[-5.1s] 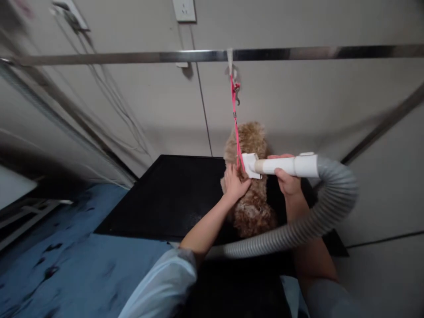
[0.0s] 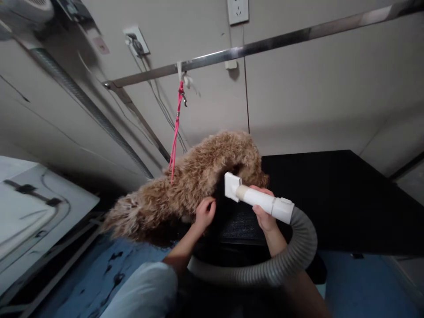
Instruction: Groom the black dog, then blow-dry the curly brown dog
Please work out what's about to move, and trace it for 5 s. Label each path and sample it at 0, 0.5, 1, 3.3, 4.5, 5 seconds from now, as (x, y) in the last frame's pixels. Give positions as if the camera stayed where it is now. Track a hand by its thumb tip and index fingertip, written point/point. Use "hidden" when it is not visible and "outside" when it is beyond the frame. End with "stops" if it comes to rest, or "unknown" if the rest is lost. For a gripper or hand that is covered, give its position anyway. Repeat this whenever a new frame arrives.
white blow-dryer nozzle with gray hose: (258, 199) (241, 194) (222, 196) (186, 228) (230, 229) (271, 241)
curly brown dog: (192, 181) (201, 162) (191, 165) hidden (195, 161) (234, 153)
left hand: (214, 203)/(214, 202) (203, 200)/(204, 202) (166, 224)/(168, 226) unknown
right hand: (251, 205)/(259, 191) (231, 198)/(239, 184) (215, 194)/(221, 180) (182, 236)/(179, 222) (227, 232)/(233, 218) (270, 242)/(276, 236)

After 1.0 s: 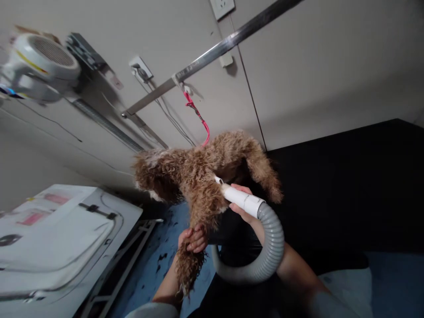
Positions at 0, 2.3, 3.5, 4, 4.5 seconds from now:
white blow-dryer nozzle with gray hose: (240, 198) (209, 233) (253, 230) (302, 241) (324, 249)
curly brown dog: (205, 170) hidden (210, 164) (246, 150) hidden
right hand: (232, 196)/(236, 181) (207, 240)/(202, 227) (250, 234)/(255, 219) (301, 243)/(307, 235) (327, 254)/(332, 248)

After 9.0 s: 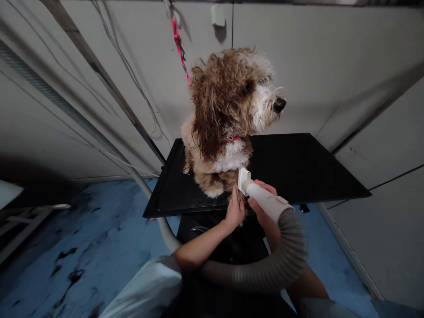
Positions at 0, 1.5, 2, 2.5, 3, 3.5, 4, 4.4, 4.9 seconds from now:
white blow-dryer nozzle with gray hose: (264, 198) (257, 190) (250, 201) (263, 189) (260, 204) (265, 210) (266, 210) (259, 194) (234, 206)
curly brown dog: (224, 119) (217, 130) (219, 144) (216, 138) (213, 132) (209, 123) (210, 119) (208, 115) (205, 117)
left hand: (243, 201)/(233, 185) (230, 208)/(222, 190) (217, 217)/(217, 199) (218, 216)/(220, 209) (223, 208)/(225, 207) (213, 192)/(226, 195) (227, 183)/(229, 187) (225, 170)/(229, 170) (218, 169)/(225, 174)
right hand: (250, 197)/(258, 187) (257, 194)/(261, 181) (256, 206)/(256, 189) (263, 192)/(265, 182) (262, 203)/(262, 199) (265, 210)/(267, 205) (267, 209)/(269, 205) (254, 194)/(261, 189) (226, 214)/(233, 199)

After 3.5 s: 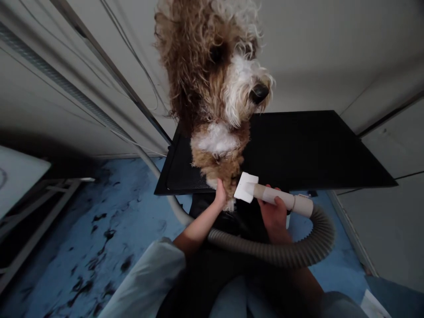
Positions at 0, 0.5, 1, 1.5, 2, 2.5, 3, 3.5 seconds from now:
white blow-dryer nozzle with gray hose: (274, 196) (274, 197) (268, 181) (242, 192) (258, 194) (274, 195) (279, 202) (276, 203)
curly brown dog: (215, 97) (216, 92) (214, 86) (210, 89) (197, 94) (193, 96) stops
left hand: (219, 175)/(233, 178) (234, 167)/(236, 171) (232, 153)/(236, 153) (224, 151)/(232, 157) (229, 153)/(231, 159) (235, 156)/(233, 159) (233, 156)/(238, 154) (231, 156)/(238, 152)
right hand: (274, 196)/(276, 192) (276, 196)/(278, 192) (264, 181)/(271, 175) (233, 200)/(241, 186) (247, 196)/(259, 186) (273, 198)/(277, 192) (275, 204)/(282, 196) (276, 204)/(280, 197)

